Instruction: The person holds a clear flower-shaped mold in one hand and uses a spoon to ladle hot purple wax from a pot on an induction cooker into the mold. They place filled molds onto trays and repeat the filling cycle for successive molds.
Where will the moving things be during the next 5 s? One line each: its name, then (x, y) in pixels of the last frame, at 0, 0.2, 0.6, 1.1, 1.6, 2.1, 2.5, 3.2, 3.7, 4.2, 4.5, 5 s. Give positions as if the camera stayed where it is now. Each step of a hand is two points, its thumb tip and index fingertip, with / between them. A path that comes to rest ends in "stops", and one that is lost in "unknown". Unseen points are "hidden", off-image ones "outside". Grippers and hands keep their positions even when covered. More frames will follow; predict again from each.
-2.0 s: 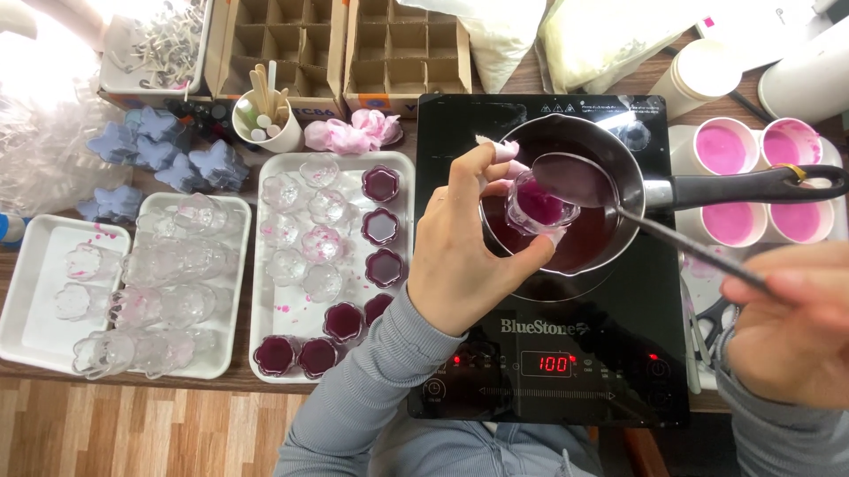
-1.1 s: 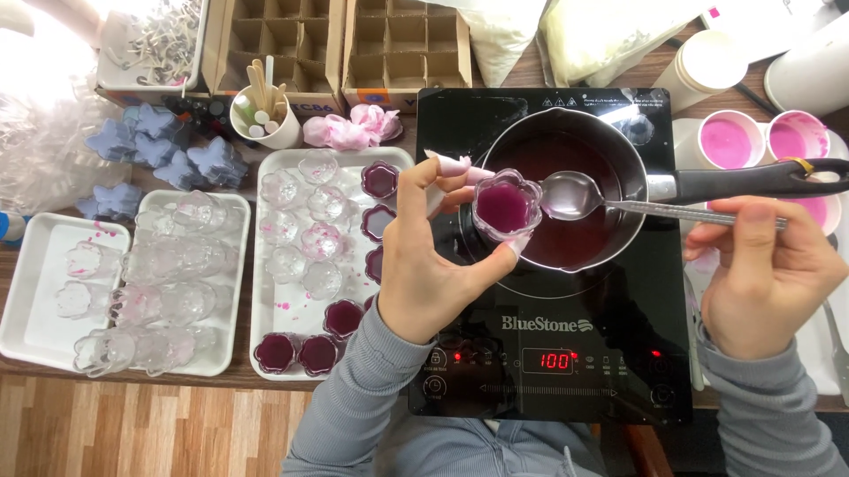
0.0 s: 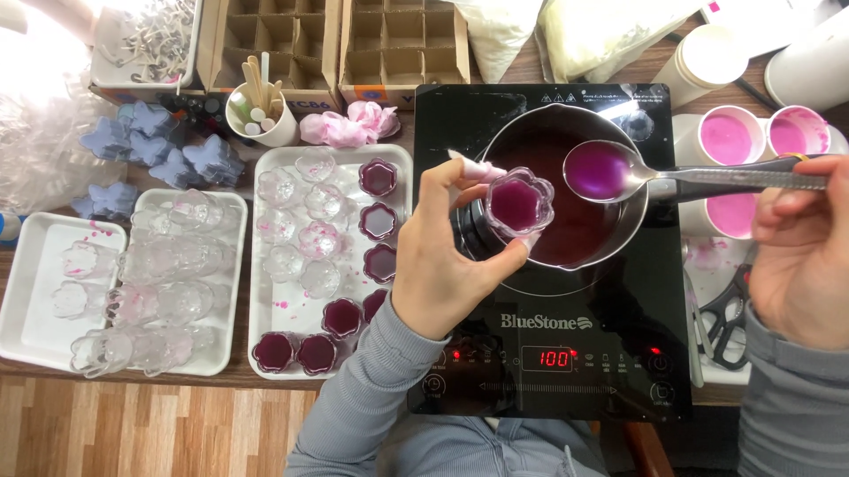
clear flower-shaped mold: (519, 204) (532, 201) (543, 200) (540, 205) (524, 210) (504, 220) (495, 229) (506, 216) (522, 213) (522, 211) (519, 212) (513, 218)
metal spoon: (692, 175) (694, 171) (674, 180) (657, 236) (678, 171) (648, 205) (632, 207) (680, 172) (665, 191) (650, 236) (704, 182) (667, 192)
left hand: (526, 234)/(476, 164) (540, 231)/(495, 160) (553, 228)/(505, 150) (549, 229)/(496, 153) (530, 243)/(467, 166) (514, 254)/(453, 199) (510, 263)/(442, 207) (515, 248)/(453, 196) (534, 239)/(480, 186) (532, 237)/(475, 187) (526, 244)/(473, 195) (520, 253)/(462, 206)
right hand: (837, 202)/(799, 210) outside/(807, 205) (840, 199)/(792, 206) outside/(790, 282) (825, 223)/(776, 221) (744, 198)/(710, 214) (723, 190)/(694, 204) (829, 198)/(791, 206) (829, 205)/(781, 212) outside/(791, 277) (842, 252)/(793, 250) (780, 202)/(744, 209)

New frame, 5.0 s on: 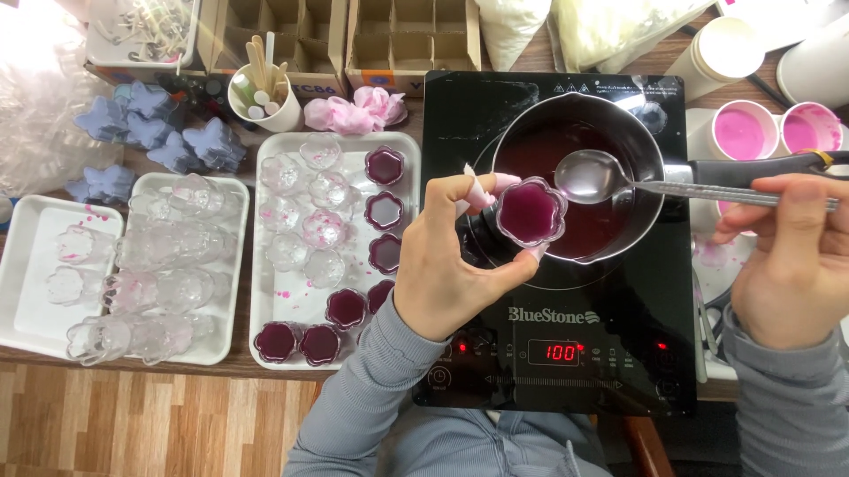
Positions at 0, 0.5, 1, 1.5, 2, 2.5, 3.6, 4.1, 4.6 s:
clear flower-shaped mold: (531, 212) (525, 212) (523, 209) (544, 207) (555, 207) (554, 206) (538, 206) (538, 204) (548, 208)
metal spoon: (683, 189) (646, 201) (674, 184) (697, 169) (691, 193) (696, 225) (657, 191) (698, 166) (689, 182)
left hand: (535, 248)/(478, 198) (529, 244)/(469, 198) (527, 243)/(465, 187) (549, 239)/(493, 188) (562, 235)/(506, 182) (559, 239)/(498, 187) (544, 240)/(479, 191) (542, 238)/(478, 192) (554, 237)/(492, 191)
right hand: (801, 202)/(762, 209) (742, 181)/(710, 196) (790, 177)/(756, 201) outside/(810, 198) outside/(807, 222) (820, 304)/(794, 286) (753, 170)/(725, 191) (835, 182)/(803, 186) outside/(809, 198)

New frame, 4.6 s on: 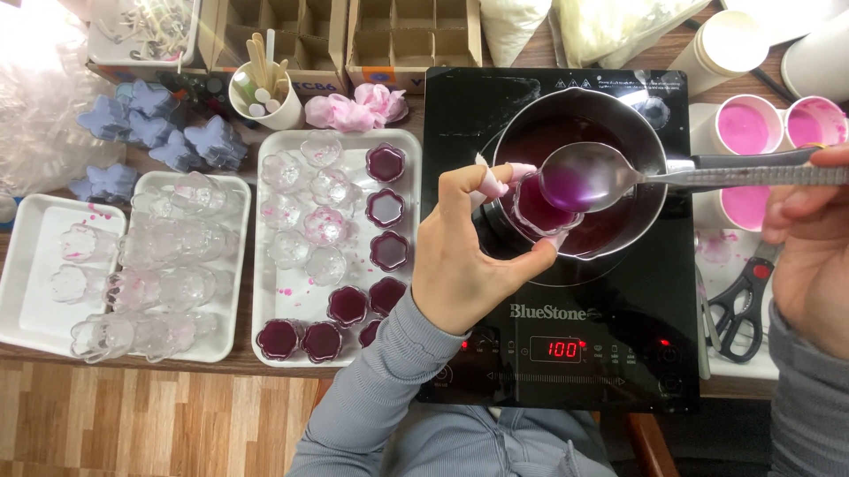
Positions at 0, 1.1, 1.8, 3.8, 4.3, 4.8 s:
metal spoon: (688, 178) (743, 145) (669, 188) hidden (654, 186) (631, 183)
right hand: outside/(809, 194) outside/(820, 220) (771, 178)/(741, 196) unknown

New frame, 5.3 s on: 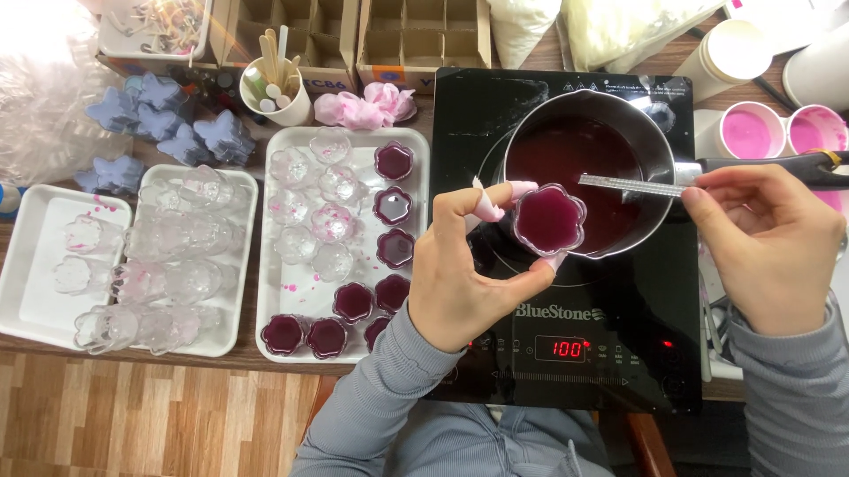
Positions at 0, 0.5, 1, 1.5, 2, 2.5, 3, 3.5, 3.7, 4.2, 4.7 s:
clear flower-shaped mold: (548, 220) (532, 227) (472, 258) (373, 286) (295, 307) (255, 304) (248, 292) (249, 280) (251, 278) (260, 275) (268, 274)
left hand: (551, 255)/(487, 210) (538, 261)/(470, 211) (489, 286)/(408, 256) (414, 308)/(324, 292) (348, 319)/(260, 314) (312, 314)/(230, 309) (299, 303)/(227, 290) (292, 290)/(231, 272) (292, 291)/(231, 271) (299, 293)/(243, 268) (296, 292)/(250, 264)
right hand: (691, 192)/(705, 179) (699, 215)/(728, 199) (494, 298)/(510, 199) (390, 318)/(376, 221) (313, 334)/(275, 243) (274, 332)/(225, 246) (263, 315)/(215, 235) (269, 298)/(223, 224) (273, 295)/(230, 223) (278, 291)/(240, 221) (284, 291)/(251, 221)

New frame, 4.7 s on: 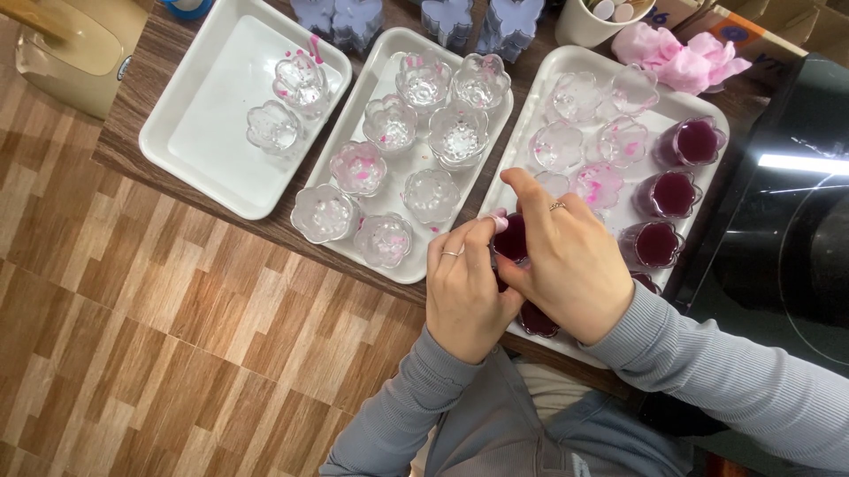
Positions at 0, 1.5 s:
left hand: (508, 261)/(496, 218) (566, 277)/(497, 207)
right hand: (498, 257)/(513, 168) (551, 339)/(556, 266)

